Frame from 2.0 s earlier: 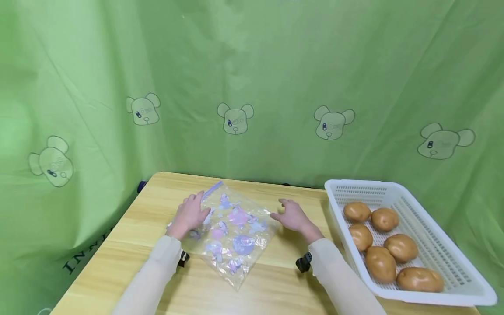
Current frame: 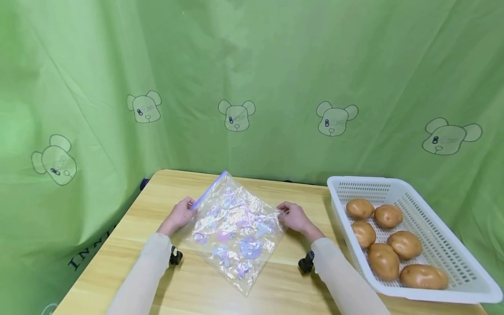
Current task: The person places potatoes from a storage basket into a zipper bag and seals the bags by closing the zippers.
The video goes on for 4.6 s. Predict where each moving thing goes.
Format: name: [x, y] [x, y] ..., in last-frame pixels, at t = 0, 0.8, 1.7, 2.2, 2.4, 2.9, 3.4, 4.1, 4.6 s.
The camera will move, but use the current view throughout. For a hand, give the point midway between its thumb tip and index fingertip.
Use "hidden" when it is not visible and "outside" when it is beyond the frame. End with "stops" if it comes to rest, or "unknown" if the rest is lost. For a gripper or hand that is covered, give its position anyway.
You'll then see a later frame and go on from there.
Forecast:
clear patterned zipper bag: [234, 230] [249, 226] [266, 230] [268, 228] [268, 228] [269, 229] [269, 231] [271, 241] [271, 240]
left hand: [210, 208] [229, 203] [250, 210] [253, 209] [254, 209] [257, 209] [257, 209] [260, 206] [253, 198]
right hand: [290, 211] [296, 201] [263, 192] [260, 192] [261, 193] [262, 195] [266, 194] [268, 195] [276, 190]

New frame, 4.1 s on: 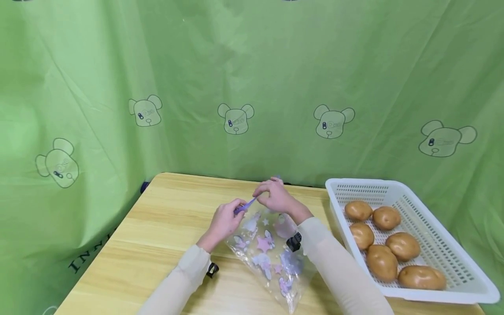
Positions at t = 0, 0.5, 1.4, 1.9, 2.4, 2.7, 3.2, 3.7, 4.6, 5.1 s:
clear patterned zipper bag: [270, 242] [270, 241] [258, 231] [246, 228] [235, 226] [233, 224] [237, 223] [234, 225] [231, 232] [229, 233]
left hand: [259, 208] [252, 200] [243, 199] [236, 192] [235, 185] [236, 182] [246, 185] [263, 198] [260, 210] [266, 212]
right hand: [267, 197] [275, 191] [289, 186] [286, 194] [282, 209] [282, 217] [281, 219] [274, 220] [265, 229] [269, 231]

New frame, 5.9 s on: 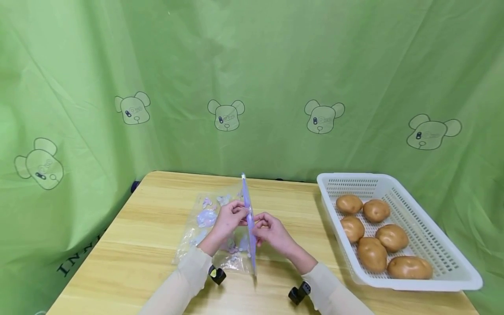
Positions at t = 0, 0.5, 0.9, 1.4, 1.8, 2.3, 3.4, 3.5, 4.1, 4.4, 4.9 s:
clear patterned zipper bag: [220, 229] [222, 227] [226, 226] [230, 226] [231, 226] [234, 223] [239, 220] [238, 219] [239, 217] stops
left hand: [261, 208] [259, 205] [257, 207] [255, 207] [259, 210] [254, 206] [248, 200] [247, 199] [241, 198] [239, 198] [235, 199]
right hand: [264, 224] [271, 221] [274, 218] [279, 215] [279, 213] [284, 209] unknown

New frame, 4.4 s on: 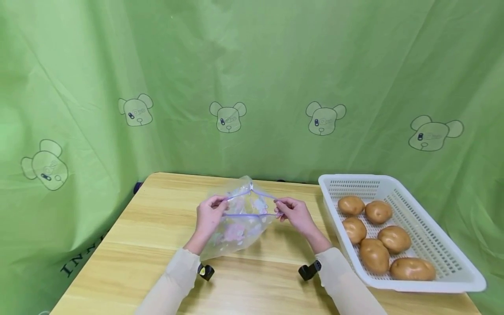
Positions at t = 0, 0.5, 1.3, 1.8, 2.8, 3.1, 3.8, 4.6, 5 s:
clear patterned zipper bag: [239, 218] [238, 216] [239, 219] [238, 220] [235, 220] [234, 221] [230, 222] stops
right hand: [288, 201] [289, 199] [292, 199] [293, 199] [288, 200] [288, 188] [314, 170] [353, 188] [353, 204]

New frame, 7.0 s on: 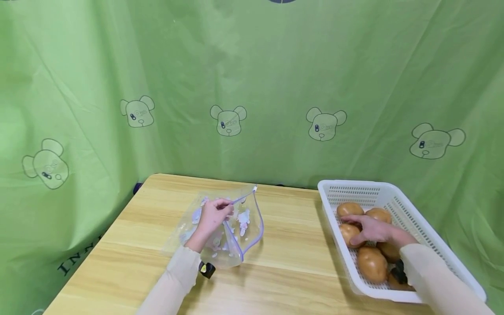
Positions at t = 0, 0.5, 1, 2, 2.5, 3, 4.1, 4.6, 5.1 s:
brown potato: [352, 235] [353, 235] [357, 226] [354, 208] [341, 204] [326, 203] [298, 206] [287, 207] [282, 210]
right hand: [356, 229] [358, 230] [364, 223] [360, 205] [347, 203] [332, 200] [304, 204] [293, 204] [289, 206]

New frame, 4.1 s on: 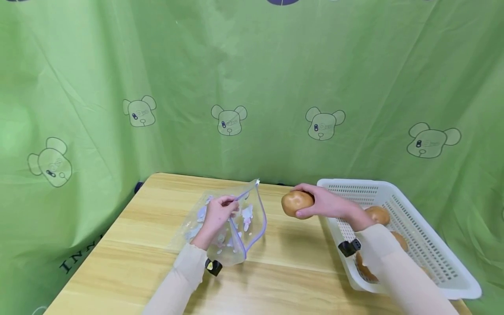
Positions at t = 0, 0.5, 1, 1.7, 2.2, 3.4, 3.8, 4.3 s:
brown potato: [298, 204] [287, 205] [282, 208] [274, 211] [271, 215] [266, 216] [264, 218] [261, 218]
right hand: [304, 202] [293, 202] [289, 203] [281, 206] [278, 209] [275, 212] stops

